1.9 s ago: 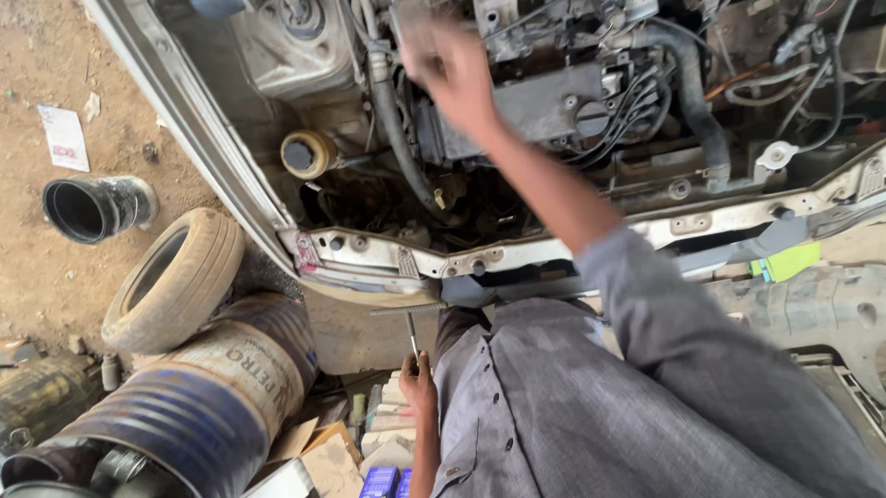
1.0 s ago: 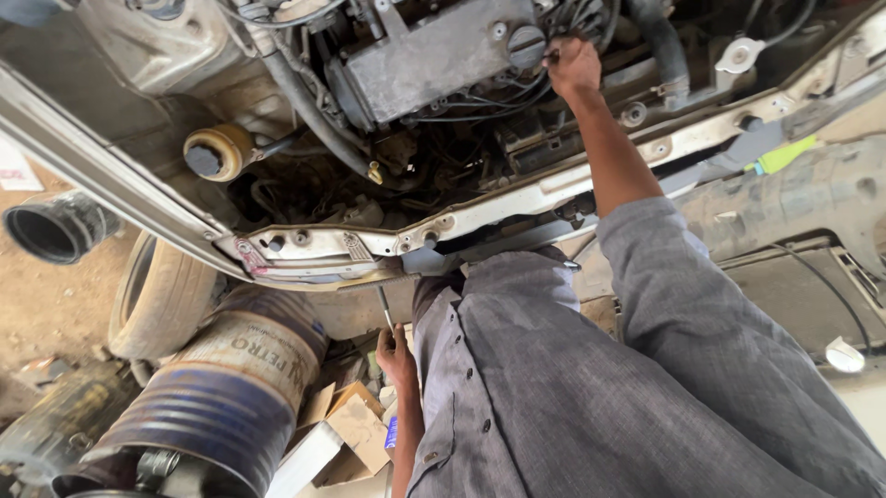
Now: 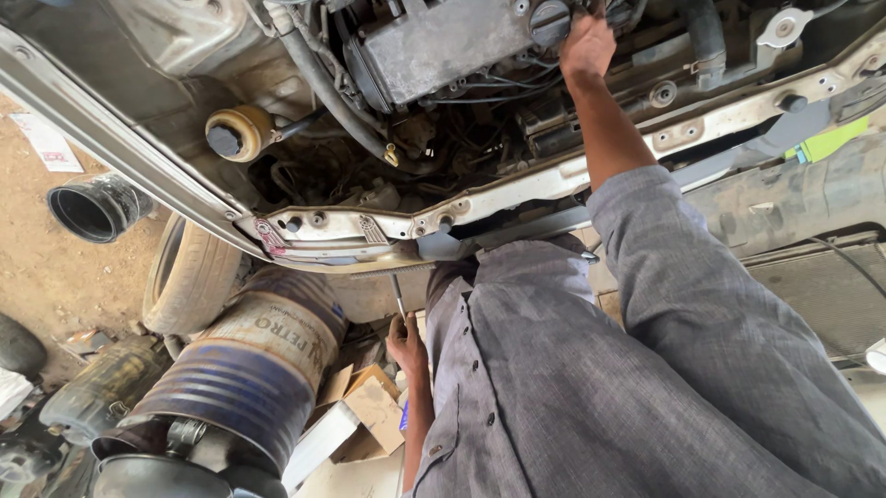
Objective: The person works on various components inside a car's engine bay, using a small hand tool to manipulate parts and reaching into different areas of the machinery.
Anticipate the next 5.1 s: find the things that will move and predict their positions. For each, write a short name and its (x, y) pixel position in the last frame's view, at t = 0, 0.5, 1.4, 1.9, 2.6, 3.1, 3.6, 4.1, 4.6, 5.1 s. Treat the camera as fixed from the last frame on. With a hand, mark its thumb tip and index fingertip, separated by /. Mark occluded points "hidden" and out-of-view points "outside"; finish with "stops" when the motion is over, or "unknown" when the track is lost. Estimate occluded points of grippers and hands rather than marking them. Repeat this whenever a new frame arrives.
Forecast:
metal T-handle socket wrench: (397, 295) (394, 292) (505, 265) (541, 266) (682, 76) outside outside (656, 15) outside outside
left hand: (410, 313)/(412, 320) (406, 310)/(410, 318) (495, 287)/(490, 287) (529, 274)/(525, 268) (550, 270)/(549, 257) (536, 266)/(537, 258) (534, 248)/(534, 238) (537, 239)/(535, 229) (541, 220)/(538, 210) (564, 165)/(558, 152)
right hand: (567, 26)/(582, 7) (526, 123)/(525, 120) (520, 280)/(509, 252) (547, 292)/(554, 264) (686, 105)/(714, 73) (679, 5)/outside (673, 4)/outside (674, 17)/outside (627, 4)/outside outside

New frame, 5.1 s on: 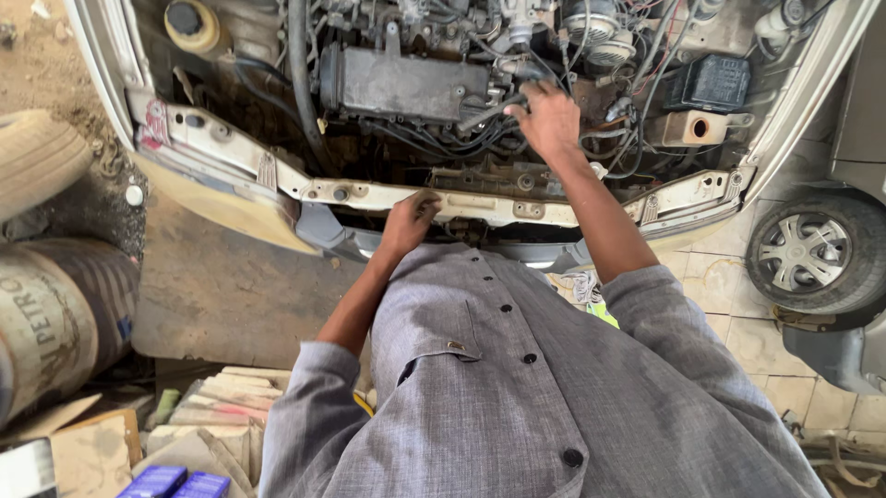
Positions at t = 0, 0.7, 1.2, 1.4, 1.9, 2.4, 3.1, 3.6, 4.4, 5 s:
left hand: (437, 206)/(436, 197) (507, 112)/(509, 96) (502, 109)/(505, 96) (499, 111)/(504, 98) (506, 115)/(502, 97) (499, 119)/(498, 107) (498, 118)/(497, 109) (511, 118)/(507, 103) (503, 117)/(504, 104) (497, 120)/(501, 104)
right hand: (509, 110)/(524, 96) (523, 112)/(517, 88) (519, 106)/(505, 82) (503, 105)/(505, 72) (499, 99)/(507, 77) (501, 108)/(504, 77) (502, 96)/(527, 66) (505, 98)/(529, 68) (520, 118)/(508, 93) (516, 107)/(512, 92)

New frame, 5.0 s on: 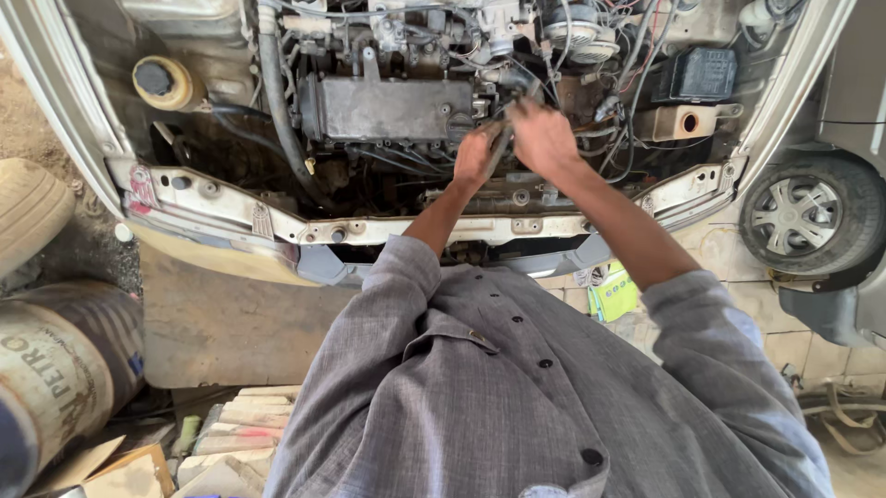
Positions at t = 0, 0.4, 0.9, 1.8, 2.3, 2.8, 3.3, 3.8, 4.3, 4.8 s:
metal T-handle socket wrench: (505, 133) (500, 131) (497, 143) (504, 134) (503, 123) (496, 135) (495, 137) (497, 133) (492, 136) (487, 144)
left hand: (502, 139)/(505, 122) (504, 144)/(504, 127) (502, 144)/(498, 134) (505, 151)/(507, 134) (496, 144)/(496, 137) (494, 145)/(495, 134) (495, 144)/(495, 137) (492, 148)/(494, 135) (486, 150)/(489, 140) (488, 141)/(488, 139)
right hand: (523, 129)/(517, 114) (498, 123)/(519, 101) (502, 152)/(508, 126) (517, 142)/(504, 89) (496, 129)/(518, 91) (507, 149)/(500, 119) (521, 143)/(502, 128) (491, 125)/(513, 106) (504, 150)/(478, 134) (502, 155)/(482, 127)

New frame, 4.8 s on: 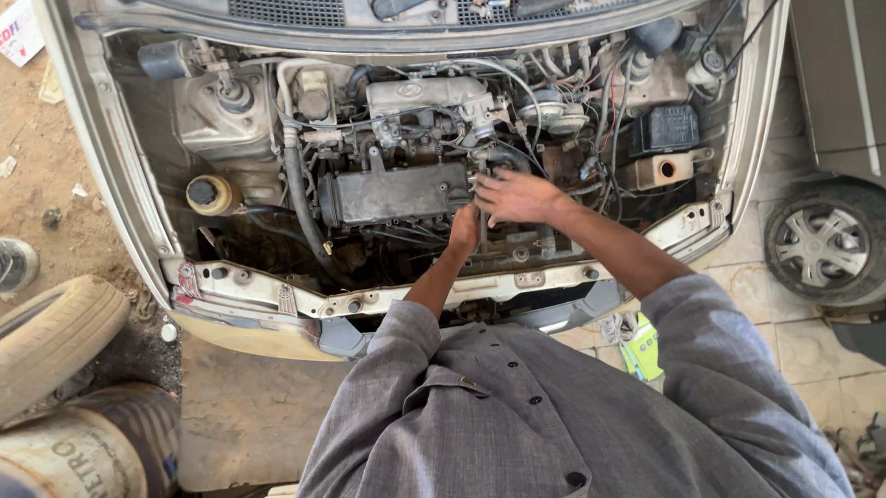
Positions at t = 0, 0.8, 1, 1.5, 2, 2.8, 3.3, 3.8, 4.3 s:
left hand: (485, 208)/(485, 206) (492, 221)/(478, 194) (487, 218)/(480, 191) (479, 216)/(483, 187) (480, 211)/(470, 196) (474, 211)/(470, 204) (439, 189)/(452, 189) (432, 196)/(450, 207) (424, 190)/(439, 200)
right hand: (497, 217)/(475, 196) (491, 219)/(487, 186) (492, 214)/(492, 183) (486, 207)/(495, 178) (489, 212)/(497, 183) (487, 201)/(499, 181) (487, 199)/(497, 181) (483, 203)/(497, 185) (478, 204)/(498, 190)

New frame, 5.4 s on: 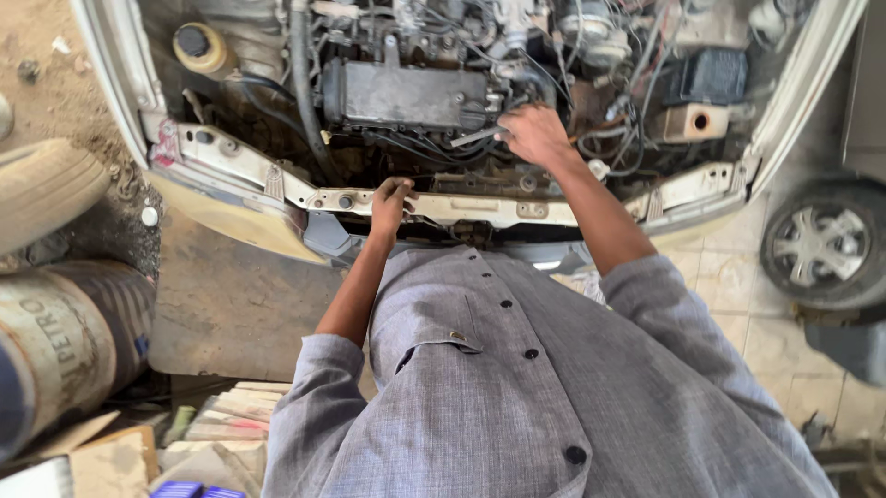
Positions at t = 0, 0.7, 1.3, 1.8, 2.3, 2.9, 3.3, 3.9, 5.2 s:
metal T-handle socket wrench: (487, 133) (454, 117) (430, 120) (425, 117) (439, 116) (414, 112) (435, 96) (430, 101) (427, 105)
left hand: (407, 183)/(412, 185) (404, 188)/(410, 188) (410, 187)/(417, 188) (413, 185)/(419, 187) (412, 184)/(419, 185) (415, 179)/(420, 181) (433, 141)/(419, 118) (440, 126)/(431, 100) (452, 129)/(438, 108)
right hand: (499, 135)/(504, 128) (452, 115)/(456, 103) (443, 124)/(445, 112) (439, 119)/(442, 111) (446, 112)/(451, 95) (428, 111)/(416, 93) (444, 97)/(427, 74) (452, 106)/(424, 92) (440, 110)/(420, 102)

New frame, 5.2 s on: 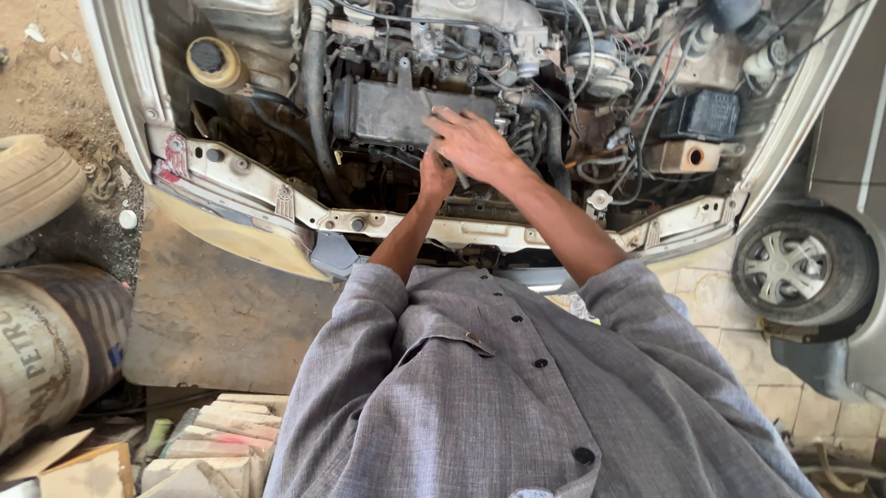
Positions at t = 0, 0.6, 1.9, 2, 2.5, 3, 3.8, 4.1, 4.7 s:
metal T-handle socket wrench: (442, 138) (442, 128) (440, 137) (441, 137) (440, 139) (439, 141) (426, 135) (431, 155) (426, 146)
left hand: (462, 159)/(449, 138) (448, 154)/(439, 128) (460, 174)/(431, 134) (459, 174)/(437, 135) (457, 169)/(435, 131) (445, 147)/(443, 135) (437, 145)/(433, 140) (442, 149)/(439, 150) (437, 148)/(435, 141)
right hand: (458, 148)/(439, 139) (460, 150)/(438, 128) (459, 144)/(433, 126) (459, 145)/(438, 137) (452, 153)/(438, 128) (455, 145)/(448, 116) (454, 152)/(422, 148) (444, 156)/(433, 128) (454, 149)/(442, 138)

